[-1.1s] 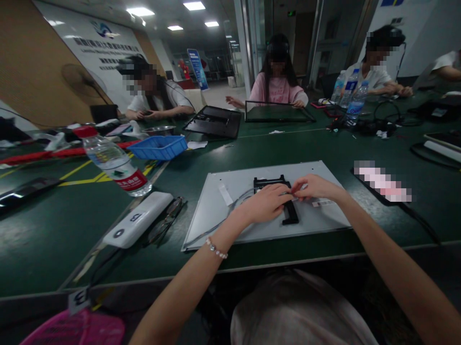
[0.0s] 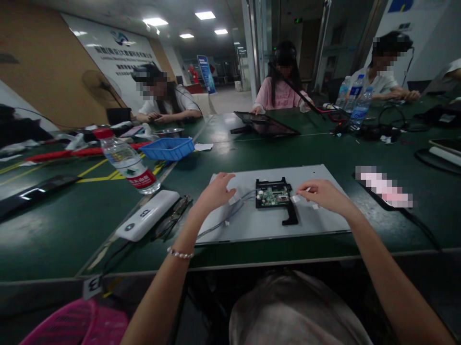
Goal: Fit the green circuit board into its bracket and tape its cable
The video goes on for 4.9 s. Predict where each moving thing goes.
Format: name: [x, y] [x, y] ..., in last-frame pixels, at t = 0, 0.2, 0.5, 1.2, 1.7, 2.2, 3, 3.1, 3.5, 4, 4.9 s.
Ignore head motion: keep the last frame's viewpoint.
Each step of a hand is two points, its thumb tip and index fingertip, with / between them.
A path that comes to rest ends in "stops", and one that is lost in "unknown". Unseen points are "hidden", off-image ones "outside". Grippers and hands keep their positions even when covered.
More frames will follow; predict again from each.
long white tape strip: [232, 196] [230, 195] [222, 191] [235, 202] [236, 203] [237, 202] [239, 202] stops
left hand: [235, 189]/[237, 177] [230, 195]/[234, 184] [223, 186]/[226, 183] [231, 199]/[229, 184] [238, 214]/[244, 209] [238, 213]/[242, 205] [242, 210]/[242, 204] [243, 211]/[242, 204] [243, 211]/[243, 205] [241, 207]/[242, 199] [251, 214]/[257, 203]
right hand: [299, 193]/[296, 196] [299, 205]/[295, 207] [301, 207]/[296, 210] [242, 229]/[238, 216] [245, 229]/[239, 220] [246, 230]/[241, 221] [246, 242]/[243, 221] [247, 242]/[244, 221] [250, 237]/[245, 222] [267, 224]/[255, 220] [296, 199]/[295, 199]

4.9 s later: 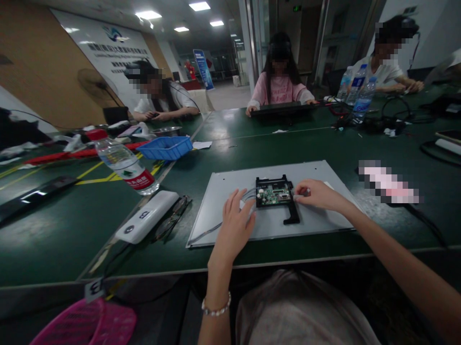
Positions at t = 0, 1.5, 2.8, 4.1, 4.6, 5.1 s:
left hand: [252, 214]/[258, 203] [297, 205]/[296, 201] [237, 194]/[238, 184] [233, 190]/[237, 183] [244, 209]/[245, 209] [248, 211]/[245, 206]
right hand: [297, 198]/[296, 198] [298, 195]/[293, 196] [305, 192]/[298, 193] stops

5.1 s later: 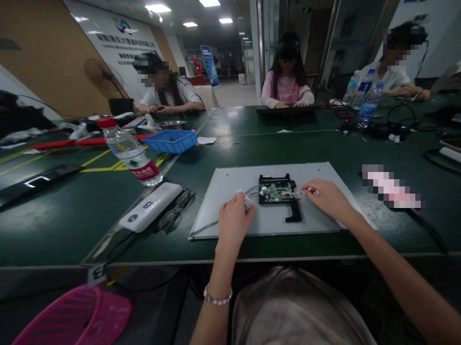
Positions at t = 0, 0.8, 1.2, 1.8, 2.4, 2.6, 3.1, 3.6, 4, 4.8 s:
short white tape piece: [298, 194] [298, 192] [298, 193] [300, 191] [300, 192] [300, 191] [301, 193] [301, 194] [302, 193] [310, 189]
left hand: [250, 206]/[247, 201] [248, 202]/[249, 195] [252, 204]/[256, 197] [253, 204]/[257, 197] [255, 203]/[259, 194] [282, 202]/[284, 191] [298, 209]/[291, 192] [299, 210]/[292, 192] [298, 210]/[292, 192] [285, 207]/[281, 187]
right hand: [309, 192]/[302, 192] [306, 192]/[299, 187] [302, 198]/[296, 191] [306, 191]/[301, 189] [306, 193]/[302, 190] [305, 195]/[301, 190] [307, 195]/[302, 191] [307, 195]/[303, 193] [306, 192]/[303, 193] [315, 187]/[308, 183]

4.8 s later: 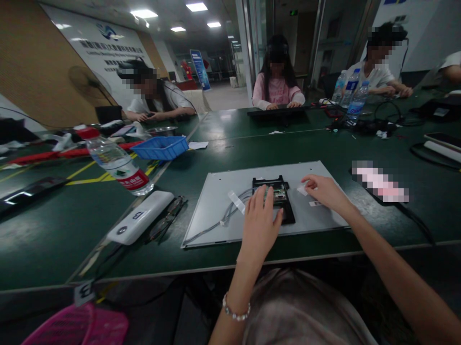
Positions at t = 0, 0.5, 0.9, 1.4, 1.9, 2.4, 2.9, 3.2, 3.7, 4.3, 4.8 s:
long white tape strip: [237, 201] [236, 193] [226, 187] [226, 186] [225, 185] [226, 188] stops
small white tape square: hidden hidden hidden [262, 179] [279, 170] [293, 176] [293, 178] [291, 180] [293, 176] [277, 179] hidden
left hand: [278, 210]/[273, 190] [238, 204]/[240, 208] [230, 194]/[231, 195] [233, 196]/[234, 196] [234, 194]/[234, 193] [236, 190]/[234, 186] [284, 210]/[275, 192] stops
right hand: [308, 187]/[301, 183] [286, 182]/[282, 176] [264, 177]/[261, 180] [261, 181]/[257, 179] [281, 168]/[275, 170] [304, 172]/[294, 168] [293, 177]/[292, 176] [295, 175]/[294, 177] [295, 172]/[291, 172] [277, 177]/[274, 178] [276, 179]/[274, 181]

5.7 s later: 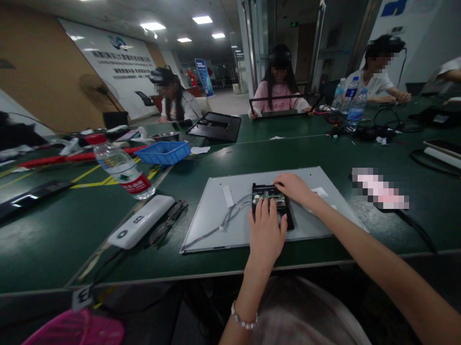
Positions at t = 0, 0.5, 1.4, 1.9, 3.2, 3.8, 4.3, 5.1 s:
short white tape piece: [305, 196] [305, 196] [305, 196] [305, 196] [305, 196] [296, 196] [291, 198] [291, 196]
small white tape square: hidden [292, 179] [279, 181] hidden hidden hidden hidden hidden
left hand: [283, 216]/[276, 201] [283, 217]/[276, 201] [282, 216]/[274, 201] [282, 216]/[275, 201] [282, 216]/[275, 200] [282, 217]/[275, 201] [295, 214]/[292, 200] [295, 216]/[293, 205]
right hand: [275, 184]/[273, 186] [293, 178]/[289, 179] [279, 177]/[278, 179] [275, 185]/[275, 187] [310, 195]/[306, 189] [298, 196]/[294, 195] [293, 199]/[286, 197] [294, 202]/[284, 190]

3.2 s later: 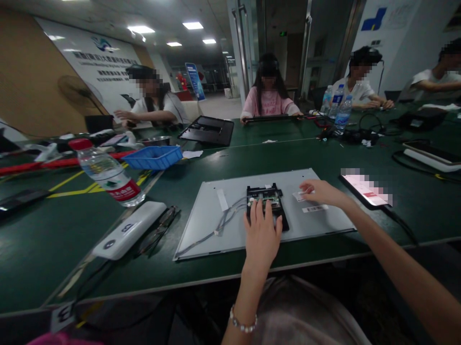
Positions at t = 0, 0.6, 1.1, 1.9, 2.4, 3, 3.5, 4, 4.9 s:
short white tape piece: [298, 196] [290, 198] [286, 200] [286, 198] [289, 198] [297, 196] stops
small white tape square: hidden hidden hidden hidden hidden [269, 186] [267, 185] [285, 182] [287, 182]
left hand: [278, 218]/[271, 202] [278, 218]/[270, 203] [290, 215]/[287, 201] [290, 217]/[287, 206] [291, 217]/[286, 200] [255, 191]/[257, 184] [264, 183]/[265, 186] [281, 180]/[281, 184] [279, 200]/[286, 193]
right hand: [304, 196]/[300, 190] [293, 198]/[289, 197] [288, 201]/[281, 199] [289, 204]/[279, 192] [293, 198]/[287, 191] [299, 196]/[296, 192] stops

